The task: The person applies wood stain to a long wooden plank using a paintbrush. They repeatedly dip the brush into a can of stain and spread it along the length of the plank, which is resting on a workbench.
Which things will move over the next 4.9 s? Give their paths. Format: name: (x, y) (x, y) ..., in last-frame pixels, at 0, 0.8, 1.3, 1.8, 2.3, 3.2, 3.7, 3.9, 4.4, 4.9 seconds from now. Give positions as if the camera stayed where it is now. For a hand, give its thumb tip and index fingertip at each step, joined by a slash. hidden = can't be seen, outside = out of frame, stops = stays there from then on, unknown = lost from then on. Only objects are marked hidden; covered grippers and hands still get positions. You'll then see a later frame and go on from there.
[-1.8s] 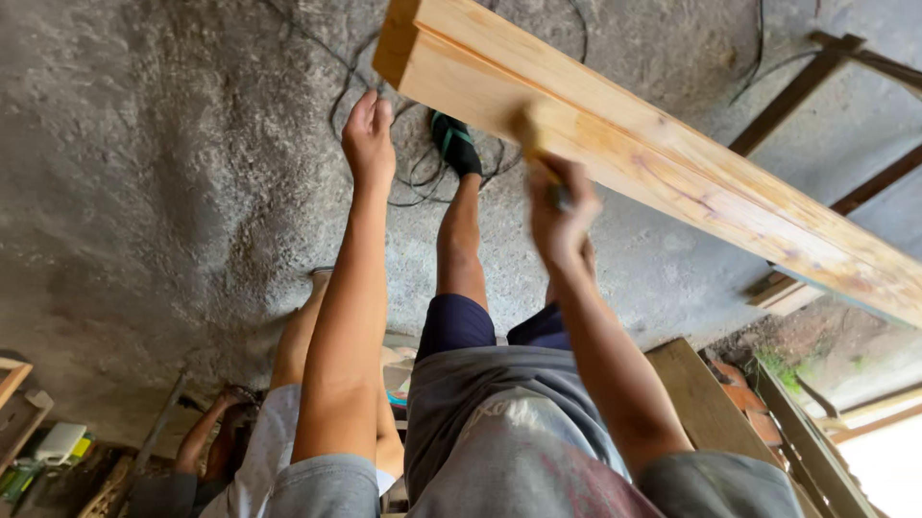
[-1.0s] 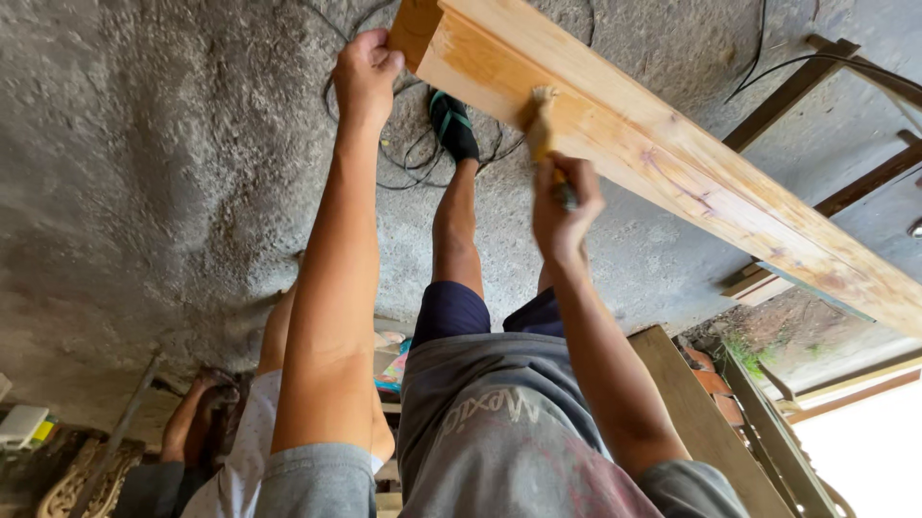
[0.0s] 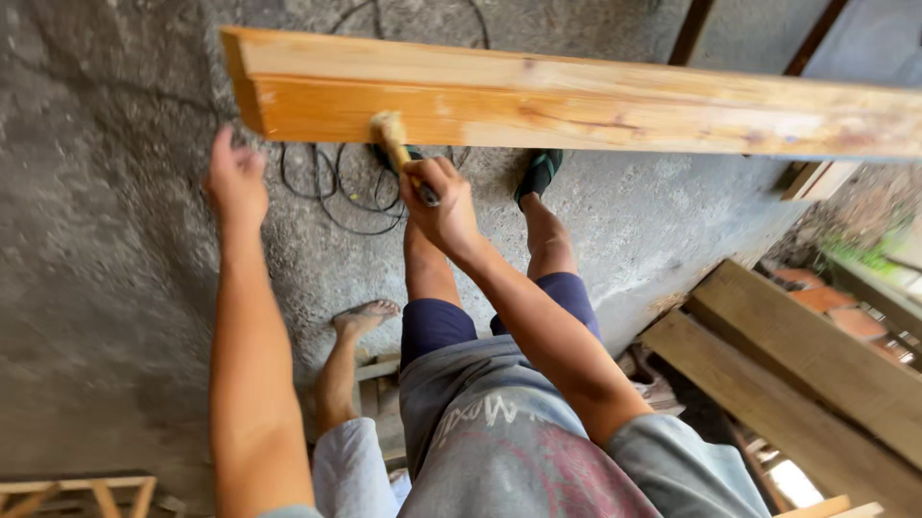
paintbrush with yellow handle: (402, 155) (855, 306) outside outside outside outside outside outside outside outside
long stained wooden plank: (605, 107) (605, 107) outside outside (842, 30) stops
left hand: (257, 159)/(228, 133) (596, 172)/(587, 140) (892, 64)/(877, 53) (894, 106)/(869, 112) (841, 247)/(830, 256) (868, 273)/(856, 280) (803, 256)/(790, 259) (756, 273)/(744, 275) (648, 290)/(635, 291) (501, 232)/(493, 233)
right hand: (429, 182)/(431, 173) (865, 305)/(863, 307) outside outside outside outside outside outside outside outside

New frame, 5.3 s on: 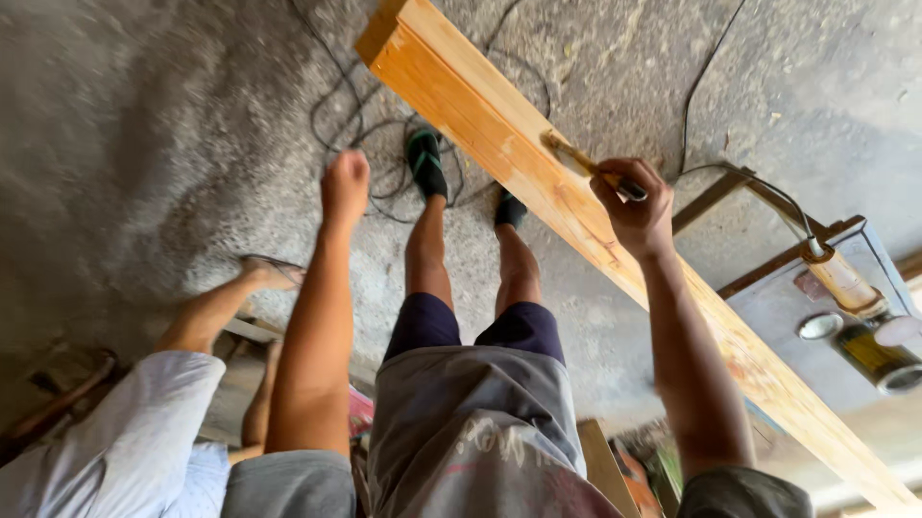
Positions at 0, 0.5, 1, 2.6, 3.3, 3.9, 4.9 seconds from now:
paintbrush with yellow handle: (585, 165) (482, 96) (448, 90) (442, 50) (604, 164) (656, 224) (472, 28)
long stained wooden plank: (622, 259) (622, 259) (530, 203) (614, 198) (602, 189) (627, 206) (597, 175)
left hand: (365, 157)/(359, 155) (362, 70)/(354, 57) (372, 60)/(367, 47) (349, 45)/(345, 35) (329, 35)/(331, 23) (326, 29)/(332, 19) (367, 39)/(367, 27)
right hand: (605, 185)/(612, 173) (493, 111)/(498, 106) (450, 95)/(455, 89) (475, 98)/(481, 83) (607, 173)/(613, 162) (660, 232)/(668, 229) (456, 71)/(465, 62)

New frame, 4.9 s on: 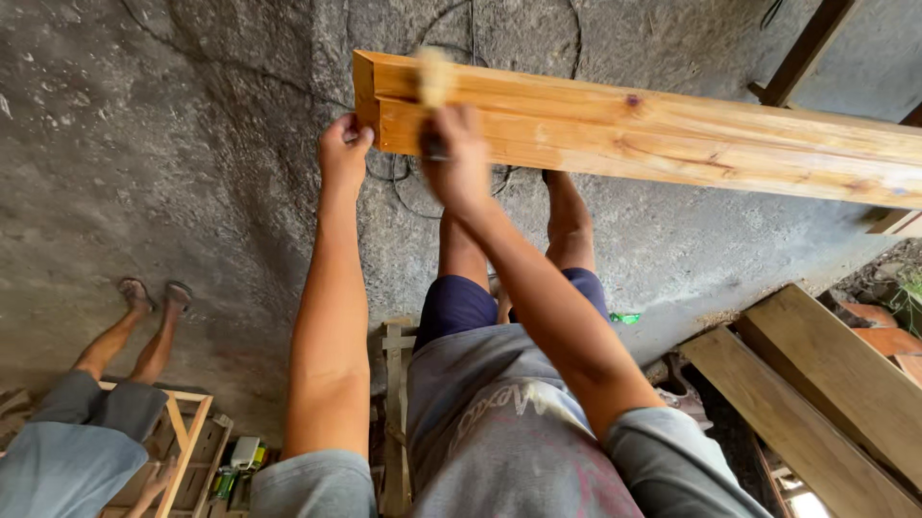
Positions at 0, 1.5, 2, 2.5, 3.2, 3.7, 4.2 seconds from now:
paintbrush with yellow handle: (434, 98) (425, 138) (487, 172) (424, 156) (604, 119) (810, 224) (888, 252)
long stained wooden plank: (655, 137) (611, 139) (603, 135) (608, 125) (816, 140) (816, 140) outside
left hand: (370, 131)/(367, 119) (335, 128)/(324, 114) (332, 122)/(325, 110) (339, 117)/(328, 105) (386, 129)/(374, 100) (548, 125)/(531, 132) outside
right hand: (439, 142)/(441, 133) (467, 127)/(464, 129) (481, 202)/(483, 188) (440, 187)/(447, 176) (613, 147)/(618, 136) (822, 217)/(822, 222) (903, 249)/(893, 254)

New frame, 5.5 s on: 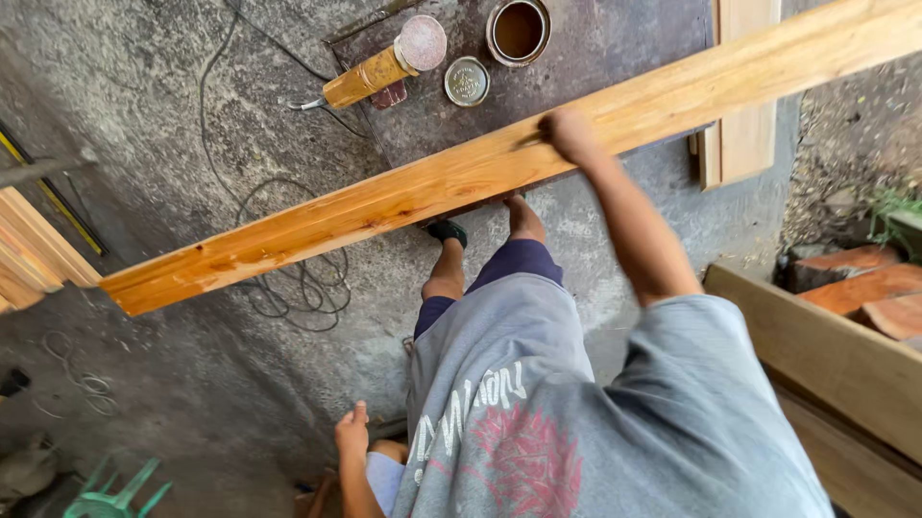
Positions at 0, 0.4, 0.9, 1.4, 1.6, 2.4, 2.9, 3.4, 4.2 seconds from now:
paintbrush with yellow handle: (534, 138) (553, 79) (493, 78) (521, 103) (542, 119) (352, 309) (144, 342) (175, 344) (223, 348)
left hand: (365, 390)/(371, 409) (374, 353)/(375, 368) (397, 422)/(405, 437) (390, 410)/(395, 423) (383, 405)/(390, 418) (340, 421)/(346, 427) (240, 417)/(252, 422) (237, 404)/(251, 407) (219, 391)/(223, 388)
right hand: (537, 127)/(538, 126) (555, 72)/(564, 70) (492, 70)/(506, 67) (525, 74)/(537, 85) (551, 96)/(552, 103) (362, 308)/(358, 300) (160, 340)/(157, 340) (121, 358)/(118, 354) (228, 350)/(219, 350)

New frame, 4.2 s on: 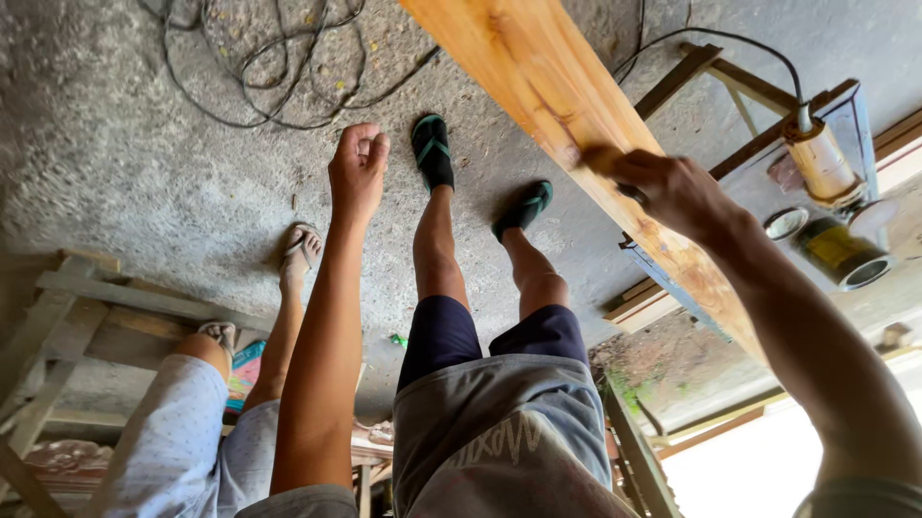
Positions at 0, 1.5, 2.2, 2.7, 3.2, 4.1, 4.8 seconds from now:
paintbrush with yellow handle: (611, 170) (722, 306) (761, 345) (711, 371) (732, 356) (812, 386) (910, 266)
long stained wooden plank: (605, 137) (605, 137) (605, 137) (614, 223) (645, 249) (636, 229) (577, 203)
left hand: (385, 134)/(375, 127) (537, 175)/(518, 149) (574, 190)/(559, 169) (637, 179)/(630, 168) (656, 193)/(644, 171) (711, 188)/(691, 169) (692, 290)/(734, 279)
right hand: (606, 174)/(587, 156) (719, 315)/(723, 318) (765, 353)/(759, 354) (747, 376)/(742, 372) (769, 351)/(761, 350) (846, 388)/(822, 379) outside/(921, 270)

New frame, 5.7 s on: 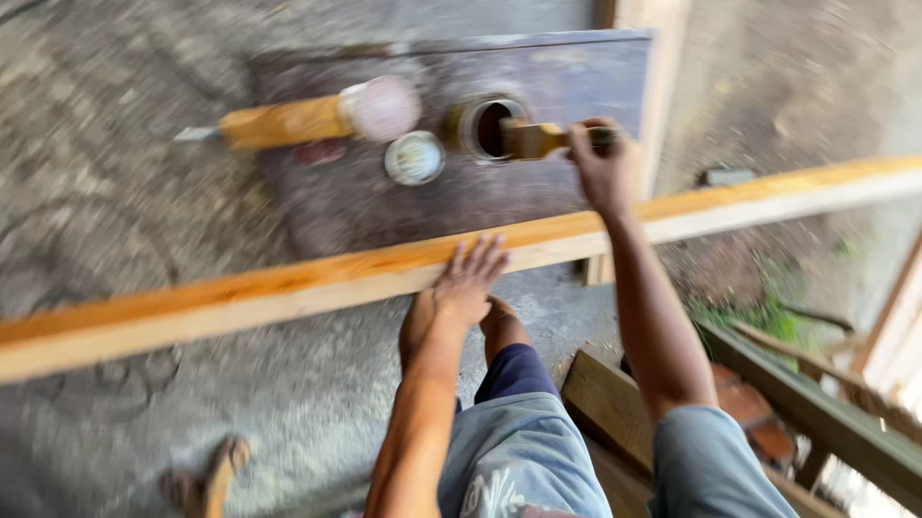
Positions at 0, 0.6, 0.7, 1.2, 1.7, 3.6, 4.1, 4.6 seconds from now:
paintbrush with yellow handle: (547, 140) (721, 227) (803, 240) (917, 230) outside hidden hidden hidden
long stained wooden plank: (461, 259) (563, 216) (593, 212) (668, 207) (684, 197) (712, 197) stops
left hand: (476, 292)/(506, 249) (486, 271)/(509, 219) (515, 265)/(535, 211) (664, 258)/(705, 214) (675, 251)/(707, 210) (682, 255)/(693, 220) (676, 252)/(693, 215) (676, 249)/(697, 214)
right hand: (570, 125)/(570, 126) (746, 245)/(742, 240) (818, 249)/(812, 247) (914, 230)/(919, 231) outside unknown

